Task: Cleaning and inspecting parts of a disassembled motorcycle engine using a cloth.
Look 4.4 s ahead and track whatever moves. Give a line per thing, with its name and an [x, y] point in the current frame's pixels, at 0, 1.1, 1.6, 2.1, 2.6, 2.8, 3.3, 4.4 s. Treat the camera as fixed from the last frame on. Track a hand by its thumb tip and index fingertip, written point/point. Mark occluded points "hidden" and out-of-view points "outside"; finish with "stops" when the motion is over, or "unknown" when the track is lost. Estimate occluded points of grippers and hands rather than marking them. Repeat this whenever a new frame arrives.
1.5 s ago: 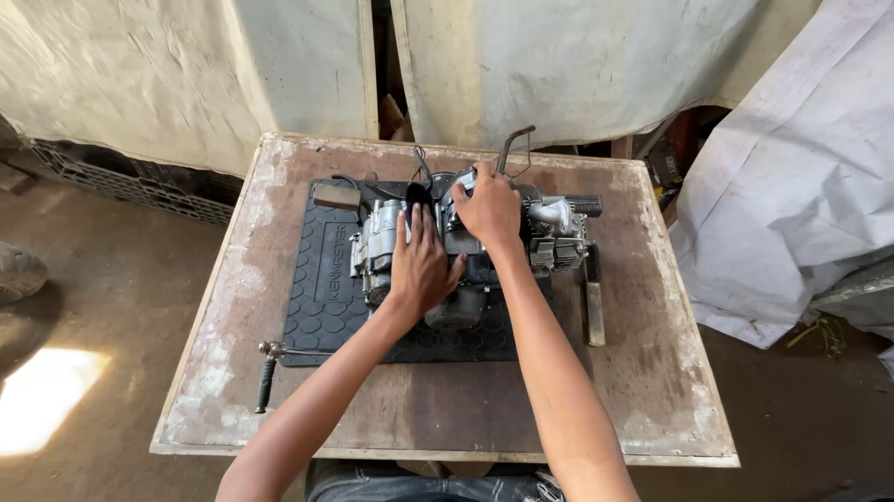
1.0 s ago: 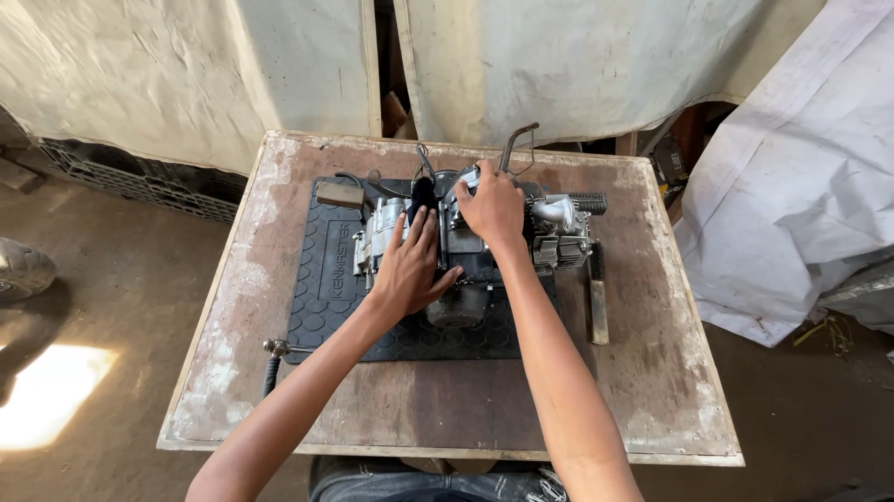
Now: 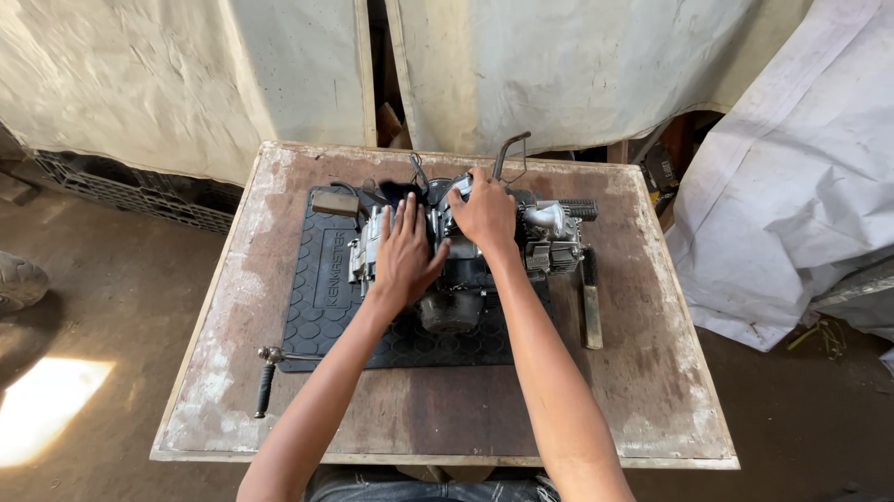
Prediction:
dark navy cloth: [400, 194] [397, 214] [398, 193] [400, 221] [403, 229] [406, 225] [407, 223] [423, 216]
left hand: [447, 241]/[418, 206] [449, 267]/[422, 230] [442, 237]/[422, 209] [426, 251]/[419, 224] [389, 222]/[378, 200] [399, 223]/[389, 204] [403, 226]/[409, 211] [451, 251]/[420, 213]

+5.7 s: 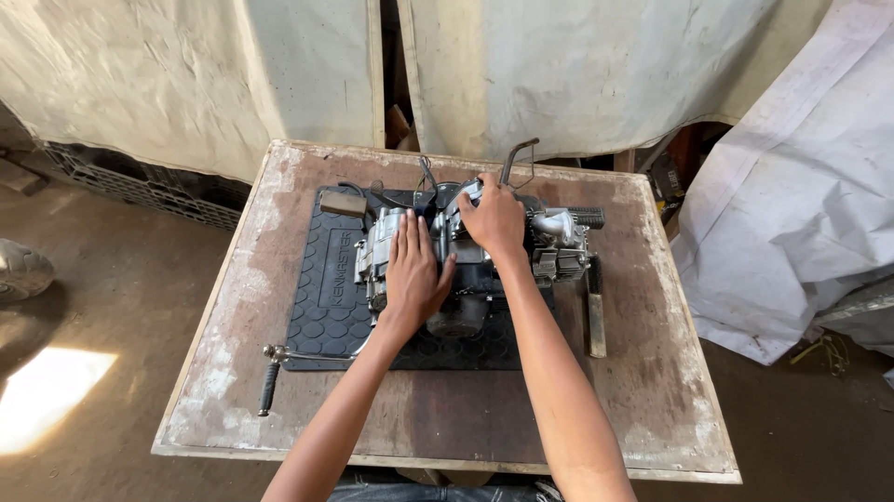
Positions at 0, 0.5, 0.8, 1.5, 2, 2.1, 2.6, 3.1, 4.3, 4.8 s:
dark navy cloth: [425, 216] [411, 220] [405, 237] [394, 220] [382, 210] [382, 214] [387, 204] [385, 207] [402, 203] [404, 206]
left hand: [454, 257]/[420, 219] [445, 252]/[405, 221] [436, 263]/[394, 235] [439, 257]/[400, 221] [431, 235]/[400, 211] [433, 244]/[400, 219] [434, 230]/[400, 203] [435, 240]/[410, 208] [430, 232]/[411, 218] [430, 232]/[413, 216]

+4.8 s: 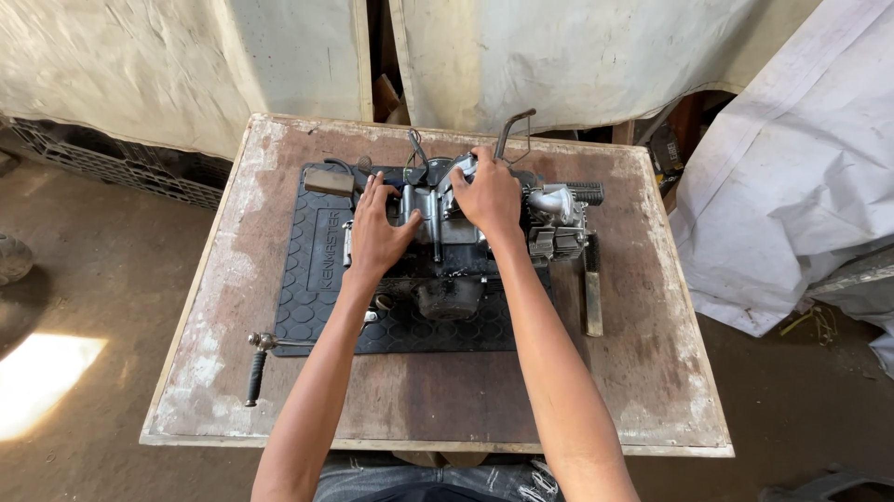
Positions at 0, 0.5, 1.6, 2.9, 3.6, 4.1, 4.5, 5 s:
dark navy cloth: [390, 184] [384, 180] [380, 185] [377, 189] [375, 193] [376, 192] [380, 214] [377, 209]
left hand: [417, 212]/[399, 194] [418, 212]/[393, 183] [379, 202]/[396, 180] [389, 207]/[396, 180] [393, 218]/[393, 185] [393, 219]/[393, 185] [402, 245]/[392, 209] [398, 236]/[392, 206]

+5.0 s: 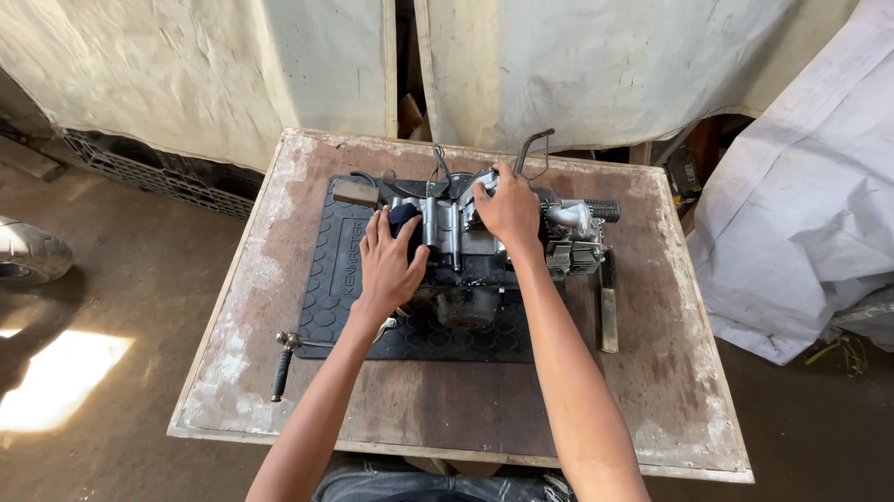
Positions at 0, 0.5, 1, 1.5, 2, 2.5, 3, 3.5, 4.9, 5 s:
dark navy cloth: [404, 219] [405, 232] [422, 248] [403, 210] [418, 240] [413, 218] [402, 200] [415, 233] [413, 217] [415, 227]
left hand: [423, 245]/[418, 217] [428, 258]/[417, 228] [452, 255]/[407, 216] [440, 218]/[390, 198] [449, 249]/[401, 213] [451, 244]/[402, 201] [445, 225]/[409, 191] [440, 249]/[405, 206] [449, 237]/[412, 197] [448, 247]/[411, 204]

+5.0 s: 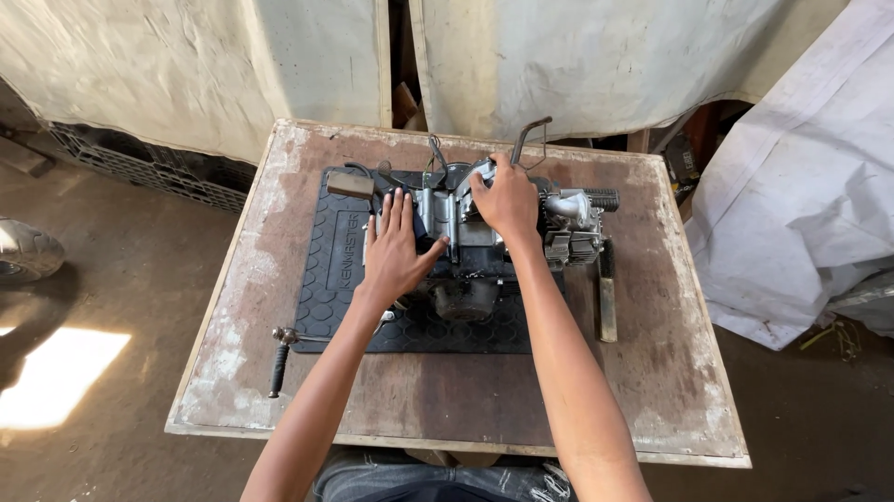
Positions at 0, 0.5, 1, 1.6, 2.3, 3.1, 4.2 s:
dark navy cloth: [412, 219] [405, 199] [409, 217] [396, 204] [403, 217] [399, 224] [390, 255]
left hand: [446, 239]/[408, 195] [445, 214]/[409, 179] [446, 230]/[407, 192] [455, 248]/[409, 208] [469, 248]/[414, 212] [462, 266]/[408, 225] [408, 253]/[377, 227]

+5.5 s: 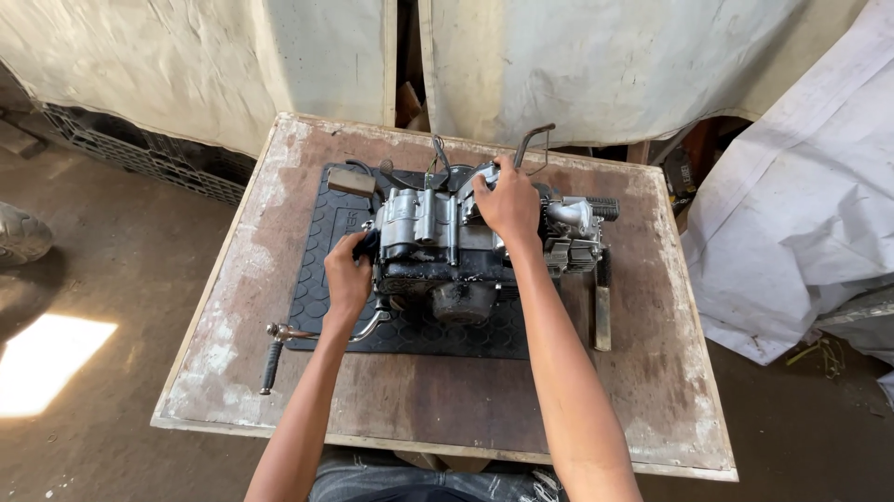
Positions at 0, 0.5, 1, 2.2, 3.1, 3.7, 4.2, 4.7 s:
dark navy cloth: [367, 245] [365, 243] [369, 257] [404, 218] [400, 196] [406, 195] [434, 204] [436, 211]
left hand: [363, 250]/[367, 228] [370, 247]/[375, 228] [366, 270]/[365, 248] [444, 262]/[413, 221] [451, 234]/[408, 194] [454, 228]/[421, 189] [467, 244]/[442, 202] [479, 251]/[458, 196]

